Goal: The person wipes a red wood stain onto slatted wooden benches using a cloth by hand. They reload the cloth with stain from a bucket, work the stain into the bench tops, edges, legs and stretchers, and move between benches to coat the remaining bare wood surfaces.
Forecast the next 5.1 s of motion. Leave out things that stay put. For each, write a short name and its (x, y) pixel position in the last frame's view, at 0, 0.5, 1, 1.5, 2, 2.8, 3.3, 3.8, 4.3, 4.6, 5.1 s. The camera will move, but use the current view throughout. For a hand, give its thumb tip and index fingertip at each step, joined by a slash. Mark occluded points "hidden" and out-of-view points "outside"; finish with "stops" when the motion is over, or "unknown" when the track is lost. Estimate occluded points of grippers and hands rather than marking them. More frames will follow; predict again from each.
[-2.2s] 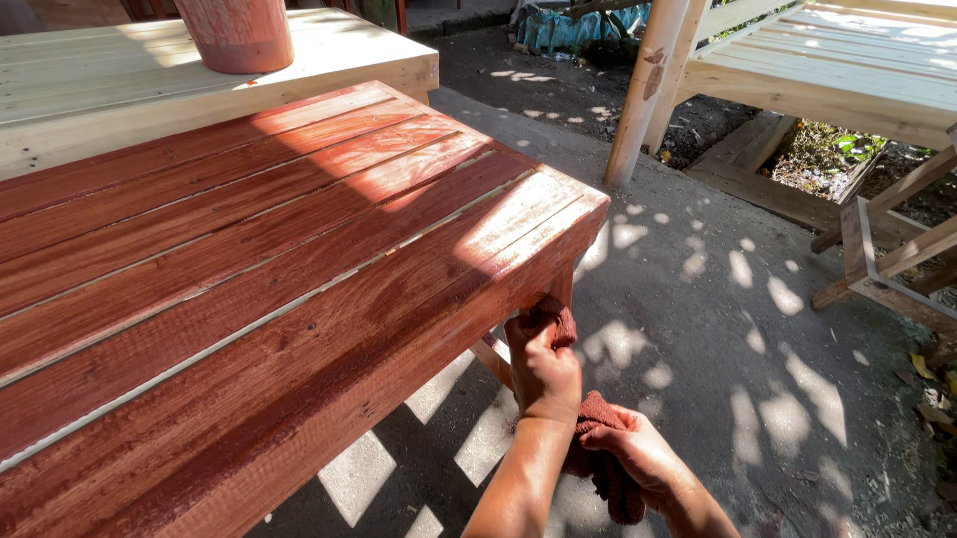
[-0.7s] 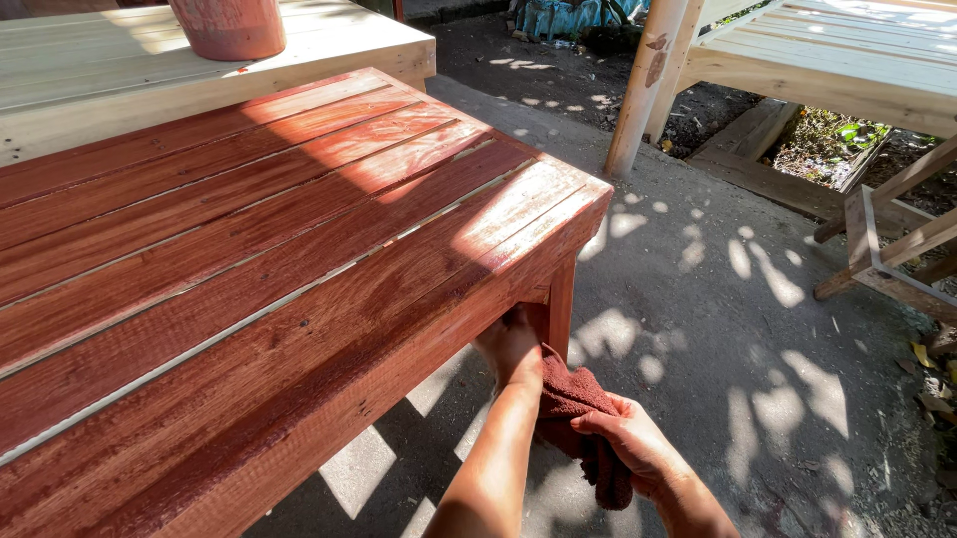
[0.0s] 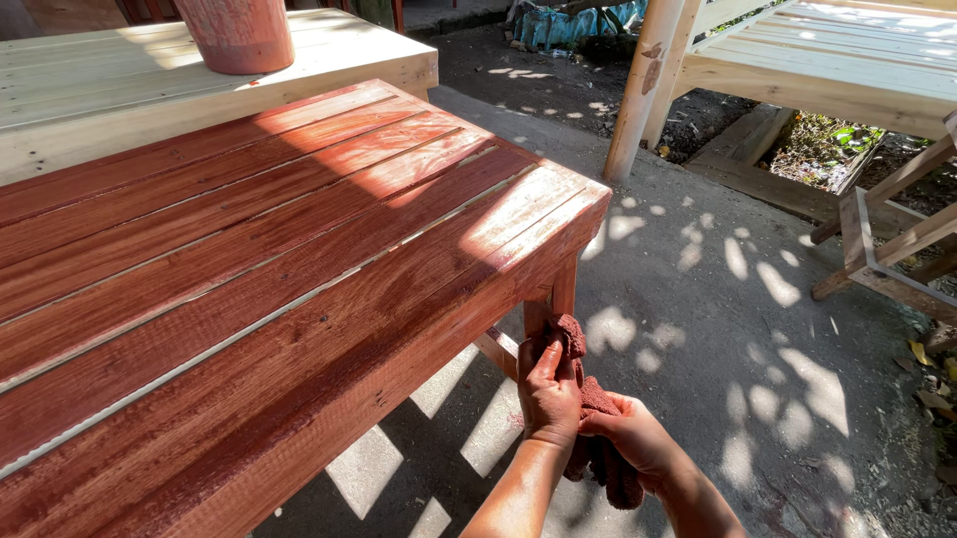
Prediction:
red-brown stained cloth: (592, 400) (600, 404) (602, 393) (609, 368) (547, 326) (580, 313) (569, 361) (557, 350) (573, 368) (587, 398) (569, 369)
left hand: (569, 352)/(563, 335) (564, 343)/(553, 304) (553, 309)/(544, 302) (540, 327)/(539, 319) (515, 342)/(511, 331) (548, 348)/(542, 335) (527, 371)/(529, 360) (521, 359)/(529, 349) (531, 366)/(531, 375) (562, 367)/(566, 361) (558, 349)/(562, 350)
right hand: (580, 419)/(573, 413) (594, 416)/(586, 413) (605, 399)/(597, 395) (633, 368)/(625, 358) (566, 304)/(568, 295) (600, 285)/(598, 274) (582, 340)/(587, 327) (573, 312)/(582, 297) (586, 348)/(569, 335) (573, 329)/(574, 313) (561, 301)/(566, 289)

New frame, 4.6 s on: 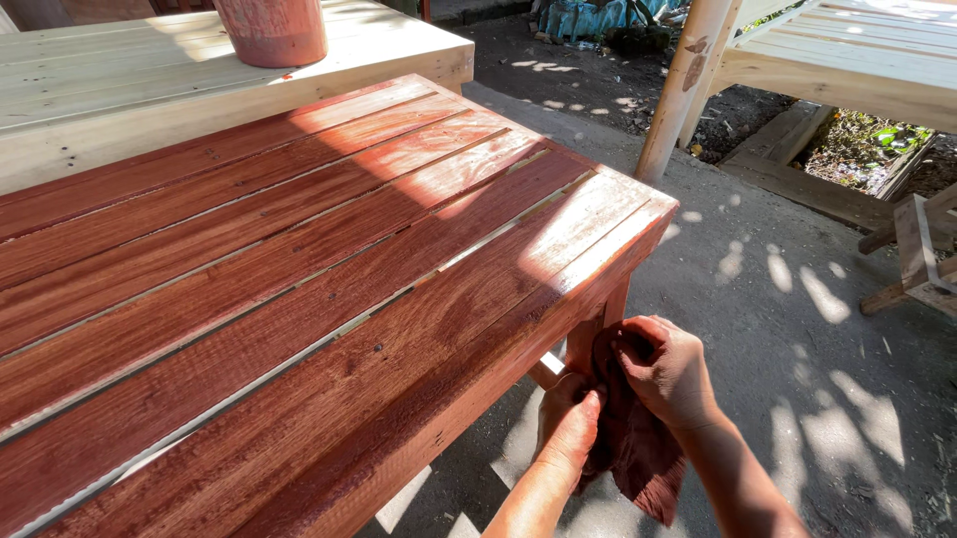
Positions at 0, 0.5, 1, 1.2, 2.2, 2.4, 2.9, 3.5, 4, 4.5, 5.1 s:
red-brown stained cloth: (631, 421) (611, 388) (600, 444) (591, 411) (662, 410) (650, 431) (604, 410) (648, 354) (544, 404) (552, 412) (587, 435)
left hand: (603, 386)/(606, 378) (598, 365)/(601, 366) (594, 401)/(599, 405) (566, 352)/(571, 346) (679, 401)/(669, 408) (620, 420)/(631, 420) (526, 421)/(540, 418) (503, 402)/(516, 397) (561, 418)/(514, 370) (557, 397)/(520, 376) (495, 300)/(474, 277)
right hand: (617, 346)/(618, 328) (605, 315)/(610, 303) (602, 390)/(598, 394) (622, 402)/(591, 403) (697, 422)/(657, 402) (658, 421)/(641, 414) (611, 388)/(612, 385) (651, 340)/(671, 331) (562, 392)/(545, 374) (641, 388)/(613, 389) (657, 397)/(632, 400)

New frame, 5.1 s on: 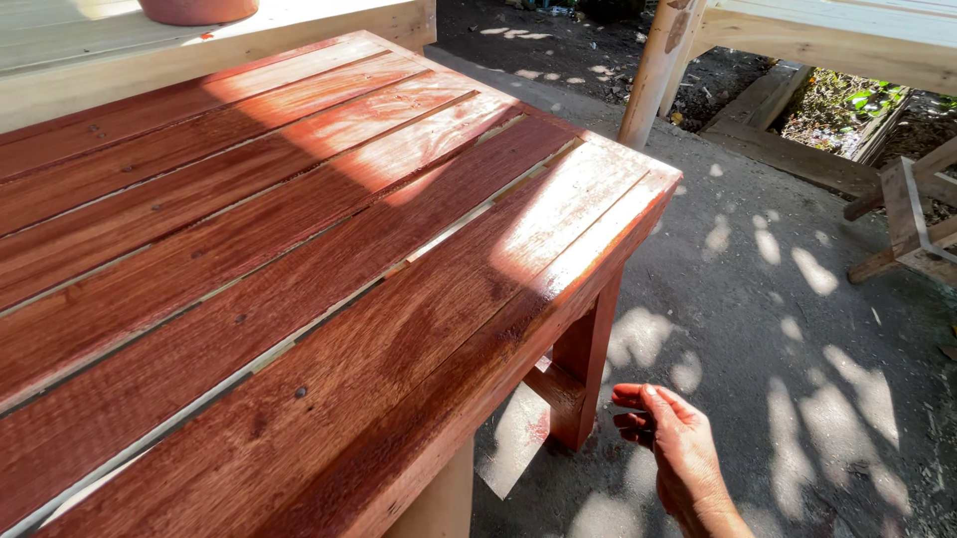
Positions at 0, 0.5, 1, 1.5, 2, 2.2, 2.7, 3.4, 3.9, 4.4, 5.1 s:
red-brown stained cloth: (577, 430) (612, 450) (672, 301) (647, 297) outside outside (584, 376) outside outside outside outside
left hand: (470, 290)/(446, 265) (597, 408)/(597, 398) (731, 315)/(691, 277) (590, 293)/(611, 261) (308, 337)/(343, 301) (311, 366)/(345, 327) (331, 431)/(371, 372) outside outside outside outside
right hand: (649, 386)/(623, 390) (646, 363)/(625, 356) (713, 332)/(695, 294) (667, 253)/(659, 243) outside/(467, 537) outside/(476, 533) (609, 337)/(607, 330) outside outside outside outside

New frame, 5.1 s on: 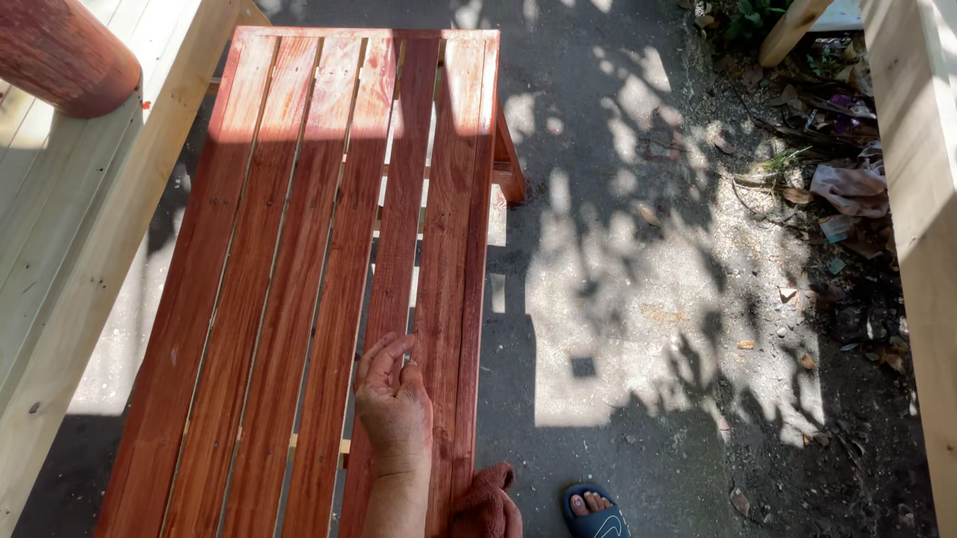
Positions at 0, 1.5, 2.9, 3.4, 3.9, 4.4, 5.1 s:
red-brown stained cloth: (484, 505) (504, 132) outside outside outside outside outside
left hand: (412, 362)/(416, 338) (396, 223)/(410, 210) outside/(400, 522) outside outside outside outside
right hand: (451, 478)/(479, 444) (495, 104)/(521, 101) outside outside outside outside outside

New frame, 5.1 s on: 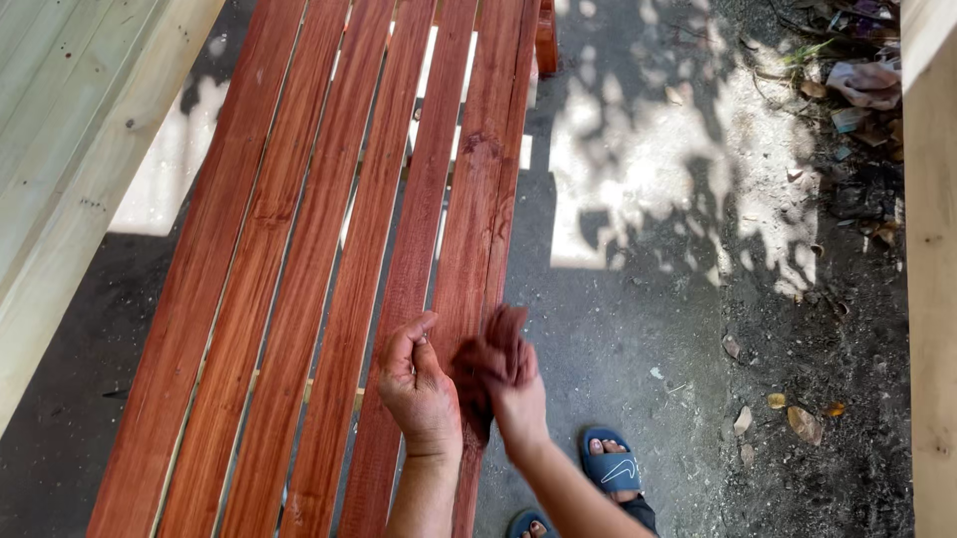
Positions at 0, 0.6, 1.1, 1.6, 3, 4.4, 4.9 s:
red-brown stained cloth: (490, 359) (535, 413) (531, 417) (494, 422) outside (528, 323) (485, 462)
left hand: (419, 338)/(431, 322) (496, 373)/(504, 355) (545, 452)/(561, 439) (454, 349)/(463, 337) (413, 472)/(425, 457) (370, 459)/(377, 444) outside
right hand: (481, 377)/(497, 350) (594, 362)/(538, 355) (558, 414)/(523, 407) (509, 411)/(515, 375) outside/(492, 519) (533, 306)/(539, 280) (472, 466)/(490, 425)

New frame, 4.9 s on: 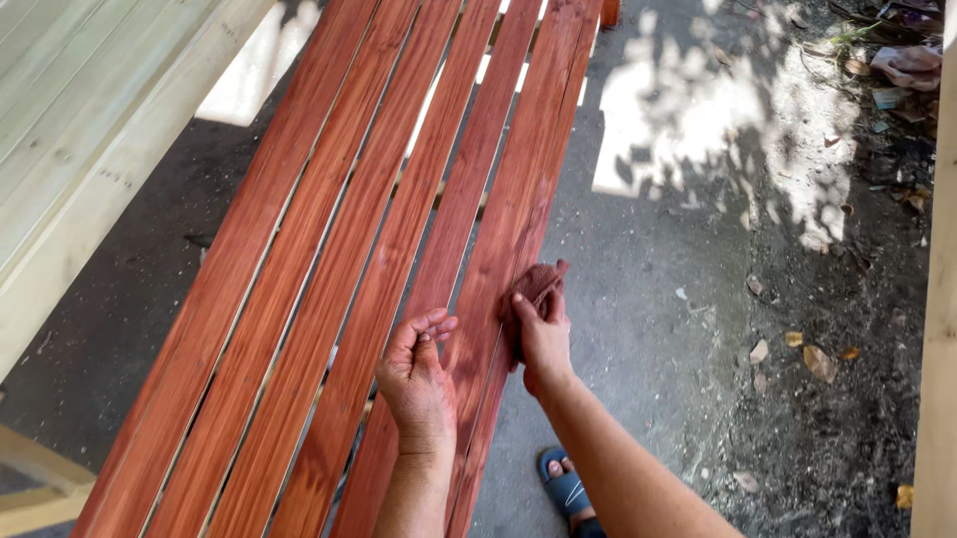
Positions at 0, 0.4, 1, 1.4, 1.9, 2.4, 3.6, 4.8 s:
red-brown stained cloth: (528, 302) (487, 475) (483, 501) outside (515, 362) (512, 379) outside outside
left hand: (427, 326)/(441, 314) (394, 442)/(408, 429) (397, 458)/(410, 445) (411, 434)/(425, 420) (422, 406)/(436, 391) (405, 450)/(419, 436) outside outside
right hand: (518, 298)/(535, 276) (464, 493)/(500, 462) (491, 458)/(480, 463) outside/(502, 493) (522, 340)/(524, 319) (499, 377)/(535, 343) outside/(495, 526) outside

